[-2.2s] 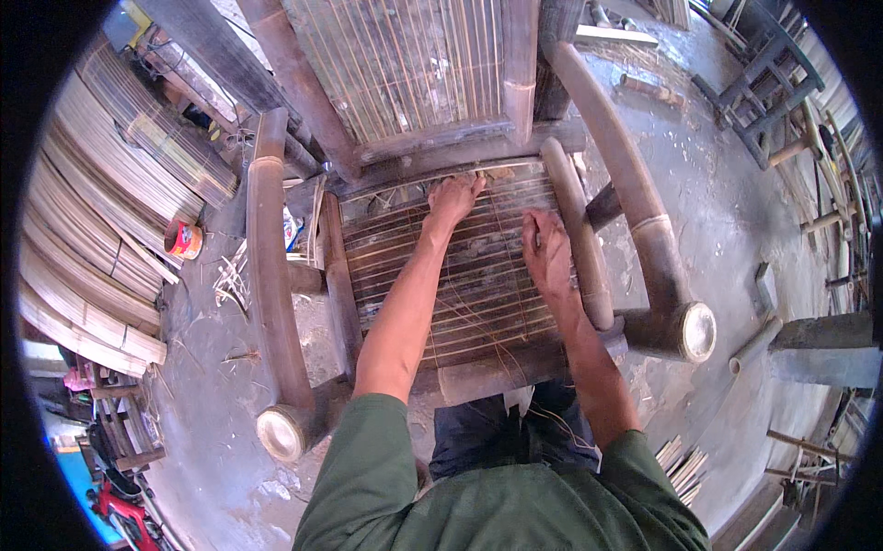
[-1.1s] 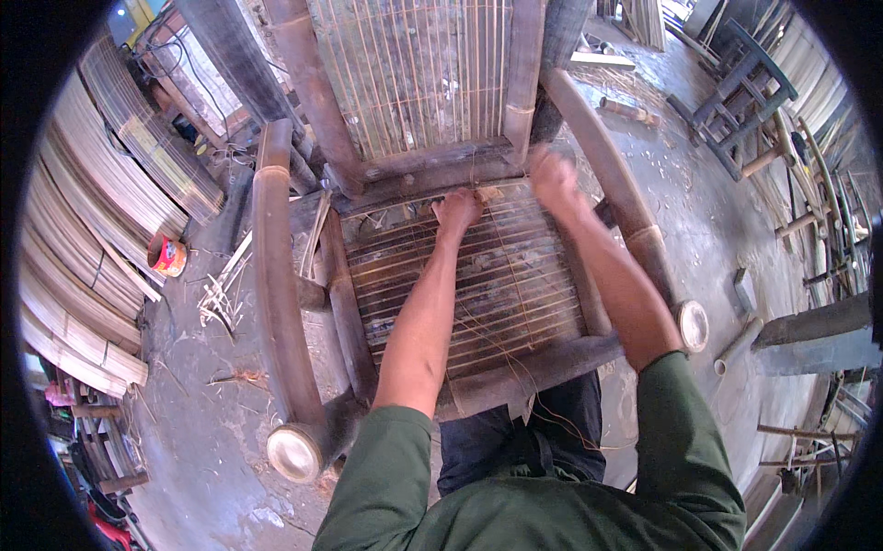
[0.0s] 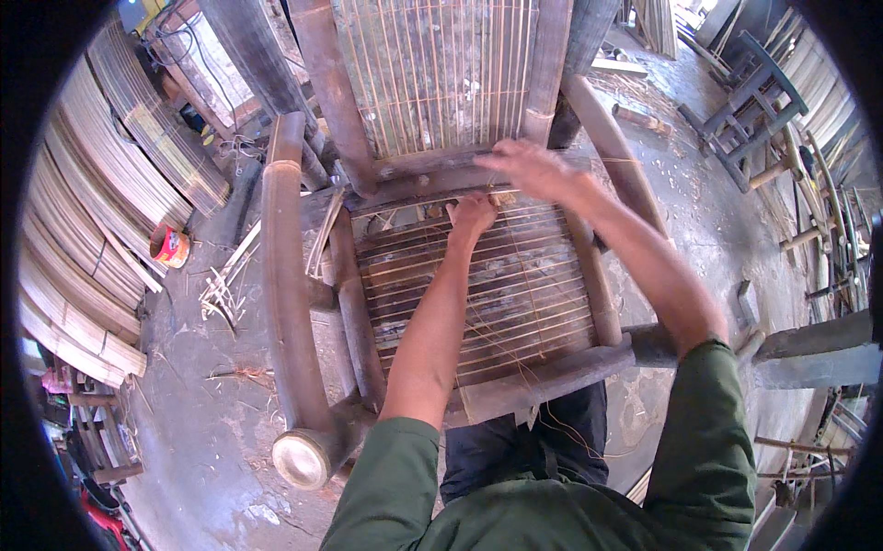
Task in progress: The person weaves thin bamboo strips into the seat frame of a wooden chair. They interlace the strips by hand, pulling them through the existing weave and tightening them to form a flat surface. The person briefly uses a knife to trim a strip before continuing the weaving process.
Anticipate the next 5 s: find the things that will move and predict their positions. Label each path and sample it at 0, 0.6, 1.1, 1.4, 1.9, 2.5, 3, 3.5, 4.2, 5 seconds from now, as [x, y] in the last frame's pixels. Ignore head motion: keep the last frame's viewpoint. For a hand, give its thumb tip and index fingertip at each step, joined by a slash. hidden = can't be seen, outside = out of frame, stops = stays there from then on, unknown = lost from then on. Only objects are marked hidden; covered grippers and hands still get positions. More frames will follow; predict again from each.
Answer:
thin rattan binding strand: [497, 172] [547, 132] [496, 207] [509, 202] [512, 196] [535, 161] [509, 187] [526, 199] [506, 291] [506, 291]
thin rattan binding strand: [497, 344] [497, 344] [497, 344] [497, 344] [497, 344] [497, 344] [497, 344] [497, 344] [450, 301] [433, 193]
left hand: [492, 197]/[482, 199] [499, 197]/[486, 195] [485, 204]/[479, 203] [493, 197]/[488, 196] [495, 185]/[503, 190] [502, 197]/[498, 202] [508, 187]/[504, 193] [495, 210]/[495, 210] [420, 217]/[416, 219] [443, 202]/[436, 215]
right hand: [510, 171]/[490, 165] [561, 149]/[558, 139] [495, 212]/[492, 217] [510, 198]/[503, 204] [517, 198]/[515, 197] [662, 120]/[636, 101] [524, 166]/[520, 186] [537, 174]/[533, 176] [446, 224]/[468, 225] [484, 192]/[490, 192]

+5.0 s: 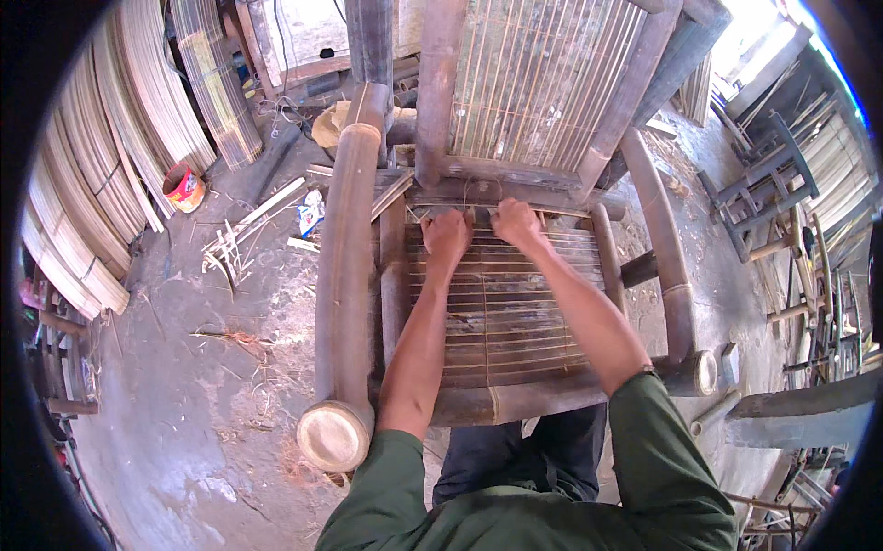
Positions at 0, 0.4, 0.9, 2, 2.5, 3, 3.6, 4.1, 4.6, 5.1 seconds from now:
thin rattan binding strand: [559, 296] [559, 296] [559, 296] [559, 296] [559, 296] [559, 296] [559, 296] [559, 296] [559, 296] [654, 295]
thin rattan binding strand: [472, 200] [465, 233] [455, 218] [591, 179] [459, 186] [467, 190] [512, 216] [575, 258] [546, 356] [518, 301]
left hand: [466, 212]/[455, 223] [454, 224]/[448, 227] [444, 199]/[455, 208] [468, 225]/[460, 223] [453, 200]/[449, 201] [445, 228]/[441, 229] [443, 225]/[436, 228] [444, 216]/[438, 221] [502, 210]/[497, 203] [500, 217]/[490, 218]
right hand: [503, 209]/[508, 210] [457, 210]/[460, 223] [460, 220]/[455, 222] [717, 131]/[713, 136] [466, 224]/[470, 225] [470, 189]/[473, 202] [555, 216]/[553, 219] [679, 267]/[673, 262] [619, 486]/[624, 476] [596, 350]/[593, 339]

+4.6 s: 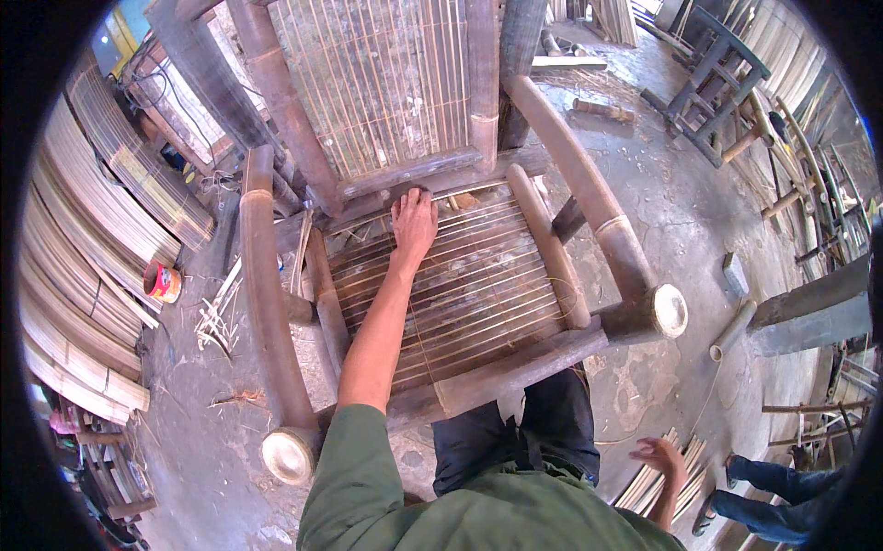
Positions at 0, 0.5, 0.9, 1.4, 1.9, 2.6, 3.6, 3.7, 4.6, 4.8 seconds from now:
thin rattan binding strand: [494, 282] [512, 281] [472, 235] [479, 174] [448, 214] [453, 203] [435, 185] [439, 181] [484, 192] [450, 280]
thin rattan binding strand: [531, 331] [464, 283] [464, 283] [464, 283] [464, 283] [464, 283] [464, 283] [464, 283] [464, 283] [444, 266]
left hand: [435, 203]/[429, 197] [441, 209]/[435, 212] [448, 207]/[442, 212] [458, 204]/[441, 206] [444, 203]/[433, 207] [444, 189]/[451, 192] [449, 187]/[449, 179] [455, 185]/[455, 177] [452, 202]/[450, 205] [392, 205]/[388, 209]
right hand: [637, 450]/[643, 438] [549, 320]/[546, 309] [469, 213]/[488, 204] [501, 149]/[497, 139] [448, 202]/[452, 212] [455, 204]/[452, 203] [457, 208]/[463, 203] [456, 202]/[463, 197] [512, 187]/[518, 201] [501, 256]/[514, 264]

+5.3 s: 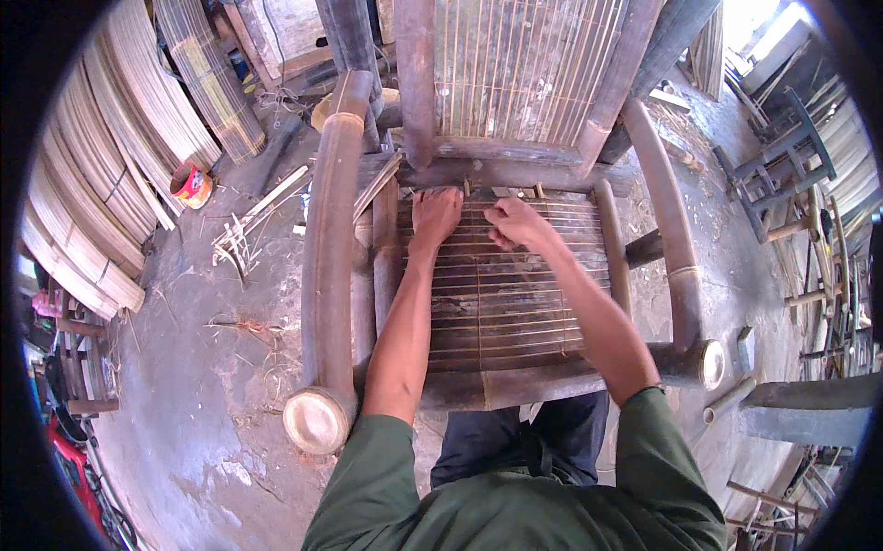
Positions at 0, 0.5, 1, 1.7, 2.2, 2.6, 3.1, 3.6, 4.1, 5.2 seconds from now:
thin rattan binding strand: [504, 248] [462, 167] [470, 205] [511, 195] [555, 162] [580, 147] [448, 162] [472, 188] [515, 167] [528, 334]
left hand: [465, 196]/[455, 198] [461, 187]/[452, 201] [459, 191]/[455, 195] [455, 187]/[449, 189] [477, 203]/[468, 196] [475, 194]/[467, 192] [456, 168]/[459, 172] [458, 190]/[457, 184] [476, 184]/[472, 183] [585, 460]/[575, 453]
right hand: [491, 213]/[498, 215] [510, 182]/[516, 175] [466, 183]/[465, 196] [581, 163]/[582, 161] [664, 124]/[671, 141] [697, 92]/[719, 109] [464, 195]/[473, 194] [496, 164]/[492, 176] [576, 211]/[584, 203] [653, 442]/[641, 444]

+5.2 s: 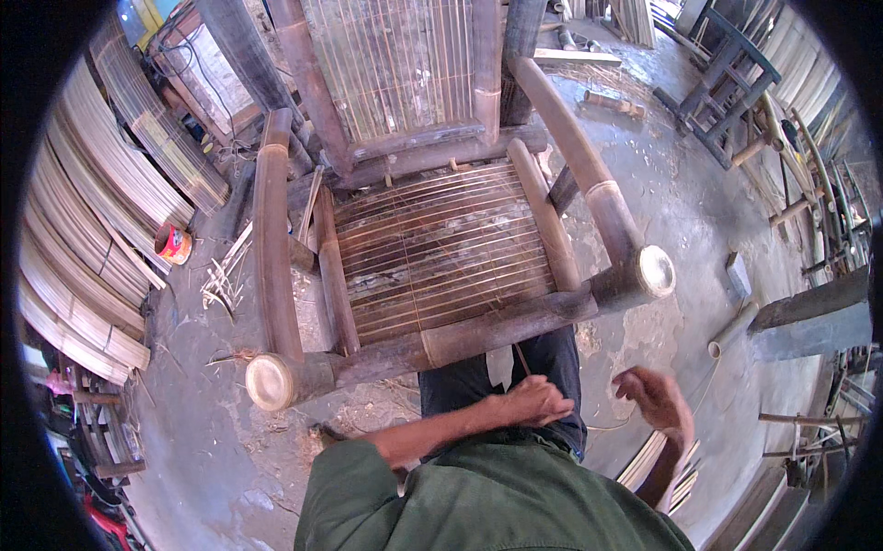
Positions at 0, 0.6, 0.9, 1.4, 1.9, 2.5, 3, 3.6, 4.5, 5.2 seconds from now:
thin rattan binding strand: [476, 296] [483, 317] [500, 322] [512, 340] [501, 350] [453, 299] [465, 304] [453, 279] stops
flat bamboo slat: hidden hidden hidden hidden hidden [306, 199] [321, 190] [427, 189] [426, 172] [427, 172]
left hand: [567, 413]/[556, 408] [532, 412]/[536, 395] [554, 404]/[559, 391] [512, 297]/[528, 298] [518, 296]/[524, 292] [472, 224]/[464, 220] [464, 239]/[465, 233] [426, 178]/[420, 190] [433, 173]/[413, 177] [409, 161]/[399, 179]
right hand: [627, 376]/[617, 383] [549, 271]/[554, 265] [543, 294]/[552, 288] [555, 359]/[547, 351] [577, 354]/[572, 351] [359, 194]/[366, 190] [352, 153]/[352, 160] [572, 186]/[561, 185] [502, 157]/[505, 158] [477, 177]/[492, 154]

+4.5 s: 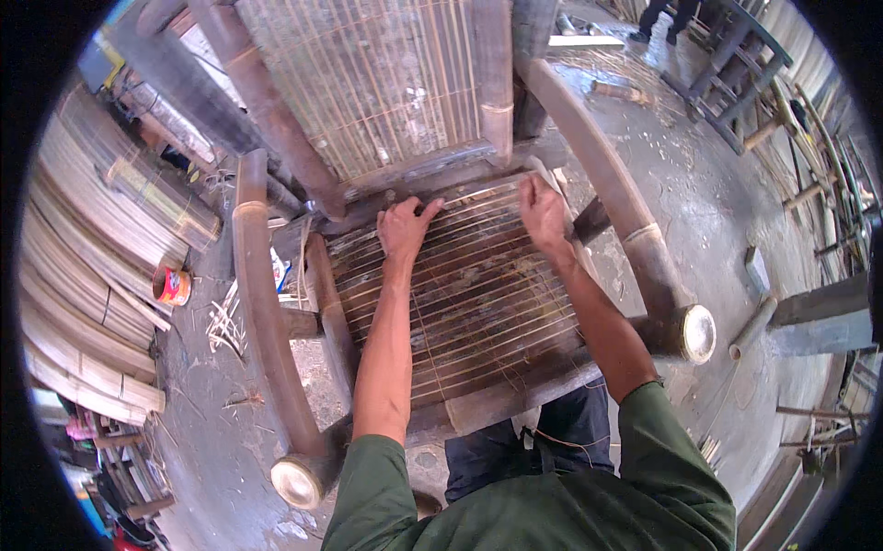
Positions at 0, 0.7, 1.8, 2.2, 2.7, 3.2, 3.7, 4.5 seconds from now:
thin rattan binding strand: [508, 303] [508, 303] [508, 303] [508, 303] [508, 303] [508, 303] [502, 280] [501, 263]
left hand: [442, 204]/[419, 207] [413, 194]/[404, 215] [429, 201]/[420, 208] [374, 219]/[371, 234] [453, 195]/[447, 202] [464, 194]/[459, 196] stops
right hand: [520, 181]/[524, 180] [494, 207]/[509, 178] [501, 203]/[503, 183] [501, 202]/[501, 184] [499, 202]/[499, 186] [504, 205]/[509, 191] [493, 217]/[503, 209] [484, 207]/[498, 208]

